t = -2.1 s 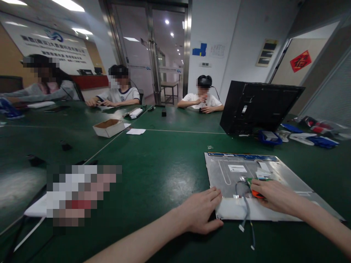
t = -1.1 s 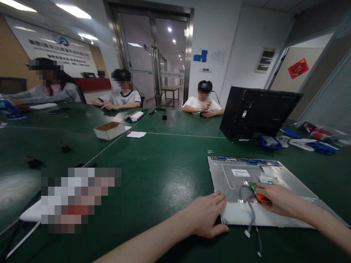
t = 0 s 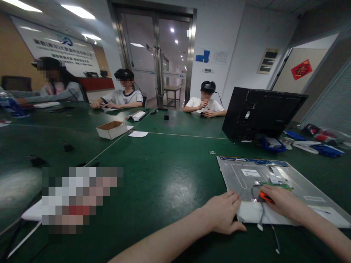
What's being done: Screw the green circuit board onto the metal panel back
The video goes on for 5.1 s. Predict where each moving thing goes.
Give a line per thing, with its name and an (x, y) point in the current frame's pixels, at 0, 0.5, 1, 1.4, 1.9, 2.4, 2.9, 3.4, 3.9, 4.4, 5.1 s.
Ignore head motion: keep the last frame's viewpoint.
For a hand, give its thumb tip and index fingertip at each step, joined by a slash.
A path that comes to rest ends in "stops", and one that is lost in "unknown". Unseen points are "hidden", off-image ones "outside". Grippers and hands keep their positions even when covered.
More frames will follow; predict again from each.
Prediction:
metal display panel: (275, 190) (290, 177) (302, 176) (263, 192) (207, 210) (188, 211) (184, 212) stops
green circuit board: (277, 188) (295, 180) (311, 179) (271, 195) (214, 211) (193, 213) (188, 214) stops
orange and black screwdriver: (266, 197) (263, 183) (283, 179) (231, 214) outside (243, 189) (228, 187) (191, 183) (191, 172) (184, 174) (182, 177)
grey cable: (263, 211) (257, 205) (251, 198) (246, 193) (183, 224) (155, 237) (148, 242) (144, 248) (145, 243) (146, 239) (149, 244)
left hand: (248, 233)/(241, 201) (289, 230)/(269, 198) (236, 258)/(230, 242) (203, 227)/(205, 213) (178, 197)/(180, 185) (154, 207)/(158, 187) (149, 209)/(155, 190) (157, 222)/(162, 227) (156, 227)/(164, 236) (155, 219)/(160, 225) (158, 227)/(165, 226)
right hand: (267, 199)/(260, 198) (253, 180)/(263, 190) (266, 177)/(283, 190) (217, 214)/(226, 204) outside/(158, 240) (235, 188)/(235, 185) (225, 188)/(227, 193) (193, 186)/(189, 187) (189, 176)/(184, 174) (181, 180)/(182, 180) (179, 181)/(180, 182)

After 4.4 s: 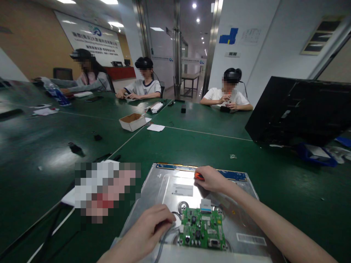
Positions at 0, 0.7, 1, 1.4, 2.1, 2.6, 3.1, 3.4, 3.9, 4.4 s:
orange and black screwdriver: (200, 177) (197, 179) (199, 184) (227, 189) (211, 189) (211, 188) (206, 187) (195, 184) (230, 192) (224, 235)
left hand: (169, 223)/(175, 230) (172, 232)/(179, 232) (176, 229)/(181, 229) (181, 226)/(181, 231) (180, 223)/(181, 228) (179, 222)/(180, 227) (169, 217)/(171, 223) (170, 221)/(177, 226) (174, 201)/(178, 206) (184, 189)/(185, 191)
right hand: (196, 182)/(197, 182) (194, 183)/(195, 184) (195, 189)/(195, 190) (222, 188)/(219, 189) (206, 191)/(204, 190) (207, 190)/(206, 191) (203, 189)/(202, 190) (188, 188)/(190, 180) (222, 192)/(216, 186) (215, 245)/(210, 222)

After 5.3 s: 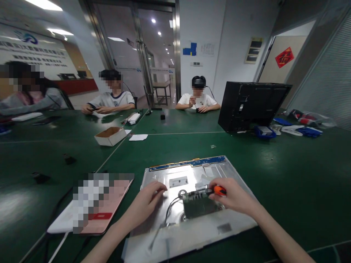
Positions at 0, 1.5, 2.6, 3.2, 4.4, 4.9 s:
green circuit board: (200, 194) (199, 205) (201, 206) (200, 205) (193, 181) (200, 203)
orange and black screwdriver: (220, 191) (230, 186) (214, 185) (219, 208) (213, 188) (204, 186)
grey cable: (158, 232) (172, 226) (172, 226) (171, 237) (165, 223) (167, 225)
left hand: (162, 192)/(167, 195) (175, 186)/(181, 183) (179, 190)/(181, 183) (188, 215)/(191, 199) (183, 188)/(184, 195) (178, 215)/(194, 206)
right hand: (210, 198)/(209, 194) (225, 186)/(220, 181) (207, 193)/(203, 183) (215, 214)/(208, 204) (210, 190)/(209, 185) unknown

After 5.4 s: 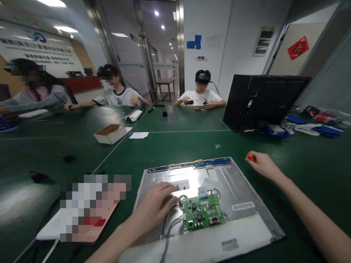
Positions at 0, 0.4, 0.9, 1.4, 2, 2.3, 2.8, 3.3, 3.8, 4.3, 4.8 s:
orange and black screwdriver: (197, 187) (190, 185) (214, 203) (217, 216) (212, 221) (213, 222) (229, 209) (234, 198) (238, 182) (220, 178) (220, 183)
grey cable: (167, 240) (167, 240) (167, 240) (171, 238) (169, 250) (169, 250) (169, 250) (164, 246) (164, 234) stops
left hand: (175, 198)/(181, 192) (183, 191)/(184, 187) (176, 189)/(179, 185) (179, 205)/(184, 201) (186, 221)/(189, 203) (185, 222)/(189, 204) (186, 223)/(189, 202) (183, 217)/(186, 195) (174, 195)/(177, 187) (178, 187)/(179, 184) (173, 187)/(178, 185)

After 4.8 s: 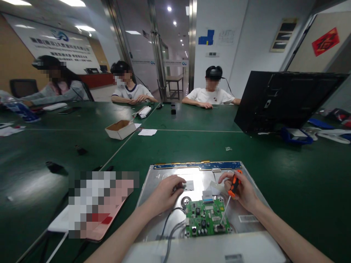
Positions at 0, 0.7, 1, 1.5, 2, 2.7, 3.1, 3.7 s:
orange and black screwdriver: (233, 191) (232, 189) (231, 189) (231, 189) (223, 176) (194, 181) (191, 181) (190, 182)
small screw: (184, 187) (190, 201) (190, 203) stops
left hand: (181, 189)/(185, 188) (187, 201)/(190, 197) (188, 205)/(190, 204) stops
right hand: (233, 170)/(224, 186) (232, 168)/(223, 183) (232, 169)/(222, 183) (231, 169)/(223, 184) (221, 166)/(223, 169) (193, 187)/(188, 177) (190, 188)/(186, 179) (190, 188)/(185, 180)

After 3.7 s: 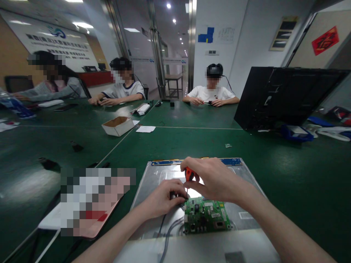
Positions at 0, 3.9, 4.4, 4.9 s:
orange and black screwdriver: (189, 177) (189, 188) (191, 178) (190, 177)
right hand: (188, 183)/(183, 175) (187, 196)/(182, 187) (191, 184)/(187, 178) (190, 184)/(187, 177)

